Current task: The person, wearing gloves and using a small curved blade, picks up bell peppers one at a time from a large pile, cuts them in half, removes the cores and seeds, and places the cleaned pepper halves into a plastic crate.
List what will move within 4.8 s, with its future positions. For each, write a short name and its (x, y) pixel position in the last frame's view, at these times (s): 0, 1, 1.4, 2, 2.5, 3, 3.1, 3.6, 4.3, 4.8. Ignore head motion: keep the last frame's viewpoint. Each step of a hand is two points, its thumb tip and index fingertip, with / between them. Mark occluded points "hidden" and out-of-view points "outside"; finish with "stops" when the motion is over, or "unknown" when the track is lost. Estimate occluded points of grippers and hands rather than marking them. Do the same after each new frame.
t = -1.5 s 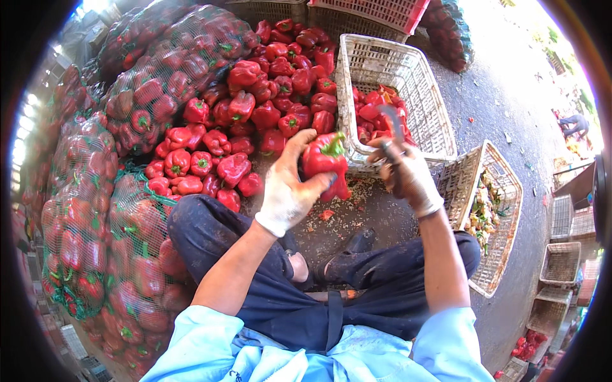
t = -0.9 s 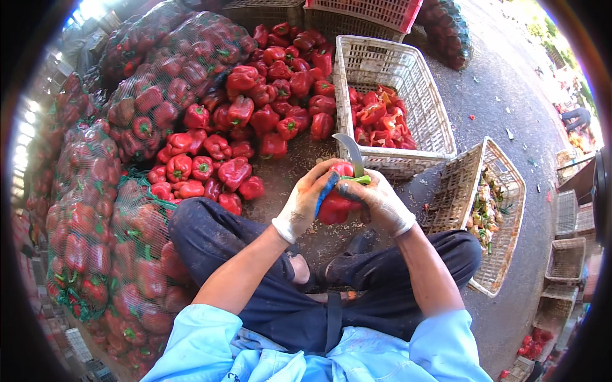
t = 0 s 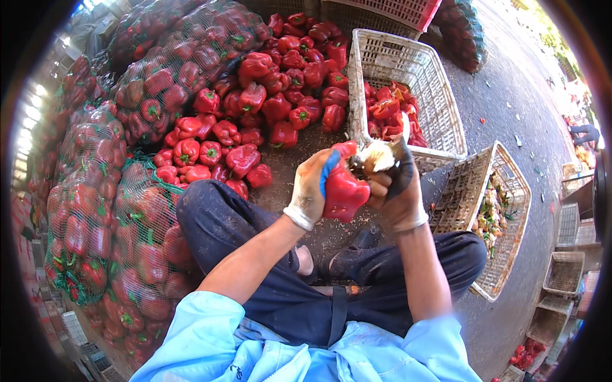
small curved knife: (404, 134) (512, 219) (510, 185) (504, 175) (361, 151) (373, 158) (378, 160) (353, 155) (370, 153) (394, 143)
red bell pepper: (210, 153) (209, 154) (213, 155) (212, 128) (333, 165) (339, 160) (329, 156) (324, 154) (337, 169) (345, 169)
left hand: (332, 150)/(350, 151) (212, 162)/(210, 142) (215, 156)/(216, 145) (219, 138)/(209, 110) (328, 163)/(333, 114) (337, 162)/(326, 135) (329, 158)/(317, 134) (327, 159)/(314, 137) (331, 161)/(325, 151) (333, 184)/(337, 155)
right hand: (394, 144)/(369, 161) (514, 212)/(512, 210) (489, 192)/(492, 186) (489, 175)/(483, 176) (357, 162)/(342, 176) (356, 173)/(353, 172) (354, 179)/(361, 161) (346, 177)/(353, 144) (351, 169)/(351, 154) (379, 158)/(366, 162)

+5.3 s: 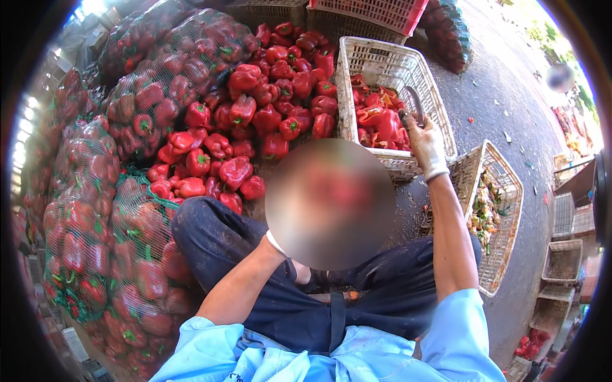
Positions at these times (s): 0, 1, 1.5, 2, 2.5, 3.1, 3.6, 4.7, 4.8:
small curved knife: (418, 107) (366, 170) (404, 141) (510, 182) (506, 216) (510, 237) (523, 199) (398, 178) (404, 174)
red bell pepper: (342, 185) (350, 198) (339, 198) (343, 188) (386, 115) (386, 115) (386, 115) hidden hidden
large red bell pepper: (236, 172) (236, 172) (236, 172) (236, 172) (236, 172) (236, 172) (240, 179) (354, 191) (362, 179)
left hand: (346, 206)/(335, 156) (335, 172)/(341, 187) (326, 161)/(352, 179) (337, 143)/(362, 169) (278, 130)/(265, 124) (234, 178)/(224, 163) (235, 182)/(232, 170) (324, 163)/(327, 152) (331, 173)/(327, 150)
right hand: (404, 106)/(402, 117) (349, 195)/(347, 181) (398, 151)/(372, 167) (500, 191)/(488, 190) (501, 221)/(499, 227) (498, 241)/(497, 241) (506, 203)/(501, 199) (374, 187)/(367, 195) (379, 177)/(370, 183)

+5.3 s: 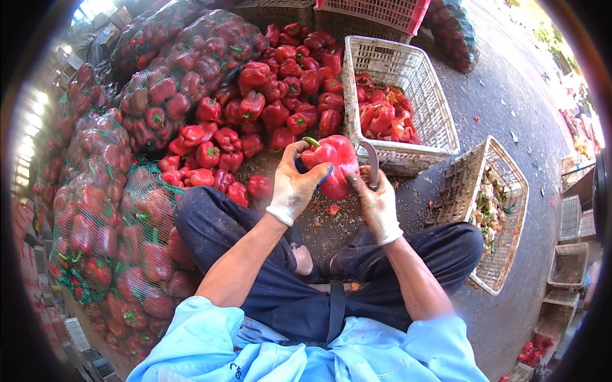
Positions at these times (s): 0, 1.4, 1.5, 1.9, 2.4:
small curved knife: (373, 162) (385, 149) (387, 146) (429, 117) (358, 149)
large red bell pepper: (332, 166) (334, 181) (335, 181) (332, 174) (341, 172)
left hand: (326, 165)/(309, 145) (317, 170)/(321, 148) (322, 176)/(322, 150) (338, 186)/(324, 152) (345, 193)/(331, 147)
right hand: (353, 176)/(361, 167) (369, 163)/(352, 155) (375, 161)/(356, 153) (405, 118)/(400, 124) (351, 168)/(350, 163)

